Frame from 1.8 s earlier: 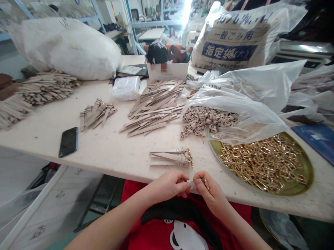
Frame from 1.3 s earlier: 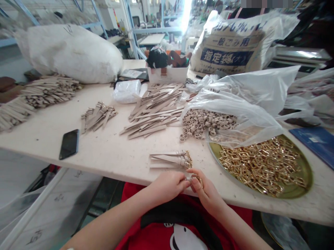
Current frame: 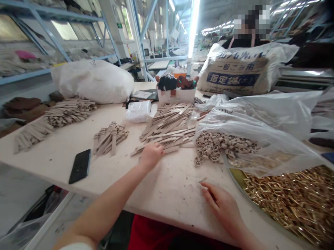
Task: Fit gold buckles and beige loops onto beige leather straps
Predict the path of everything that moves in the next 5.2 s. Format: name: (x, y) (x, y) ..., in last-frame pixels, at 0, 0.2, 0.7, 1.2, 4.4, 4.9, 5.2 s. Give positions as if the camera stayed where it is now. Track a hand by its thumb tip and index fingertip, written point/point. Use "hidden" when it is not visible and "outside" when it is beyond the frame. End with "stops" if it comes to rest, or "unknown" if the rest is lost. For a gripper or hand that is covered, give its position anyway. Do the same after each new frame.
beige leather strap: hidden hidden (204, 186) (202, 196) (204, 187) (206, 189) (207, 191)
left hand: (160, 151)/(160, 149) (168, 153)/(167, 153) (201, 186)/(201, 193) (212, 189)/(213, 196) (213, 197)/(205, 197) unknown
right hand: (205, 190)/(201, 185) (205, 190)/(200, 185) (247, 178)/(243, 178) (231, 155)/(231, 156) (253, 170)/(249, 170) (251, 170)/(247, 170) (234, 177)/(229, 174)

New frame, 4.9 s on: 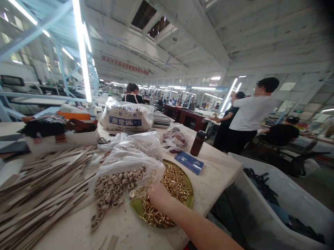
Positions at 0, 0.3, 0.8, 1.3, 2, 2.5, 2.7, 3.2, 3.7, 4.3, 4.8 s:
gold buckle: hidden hidden (123, 247) (127, 240) outside outside outside (131, 240) outside outside outside
right hand: (152, 195)/(151, 196) (139, 215)/(135, 216) (127, 245)/(124, 232) (130, 238)/(129, 227) outside/(120, 238) outside outside (132, 237)/(132, 232) (125, 246)/outside outside outside

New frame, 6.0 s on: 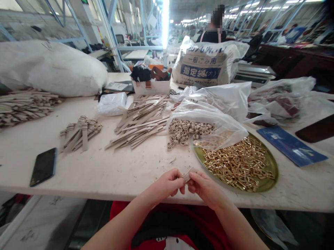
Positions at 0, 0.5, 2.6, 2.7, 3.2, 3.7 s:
beige leather strap: (184, 179) (184, 177) hidden (172, 163) (177, 160) (179, 164)
small beige loop: hidden hidden (181, 144) (185, 145) (185, 155) (182, 162)
right hand: (188, 172)/(190, 181) (188, 172)/(189, 180) (185, 149)/(182, 148) (186, 147)/(183, 144) (188, 155)/(187, 152) (185, 160)/(184, 155)

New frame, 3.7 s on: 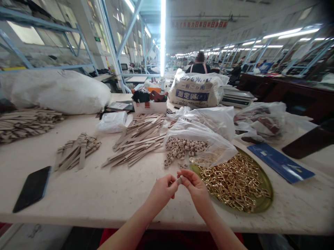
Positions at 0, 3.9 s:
beige leather strap: (176, 183) (168, 199)
small beige loop: (180, 181) (170, 198)
left hand: (179, 182)/(176, 189) (170, 198)/(167, 206)
right hand: (183, 179)/(181, 173) (173, 196)/(170, 194)

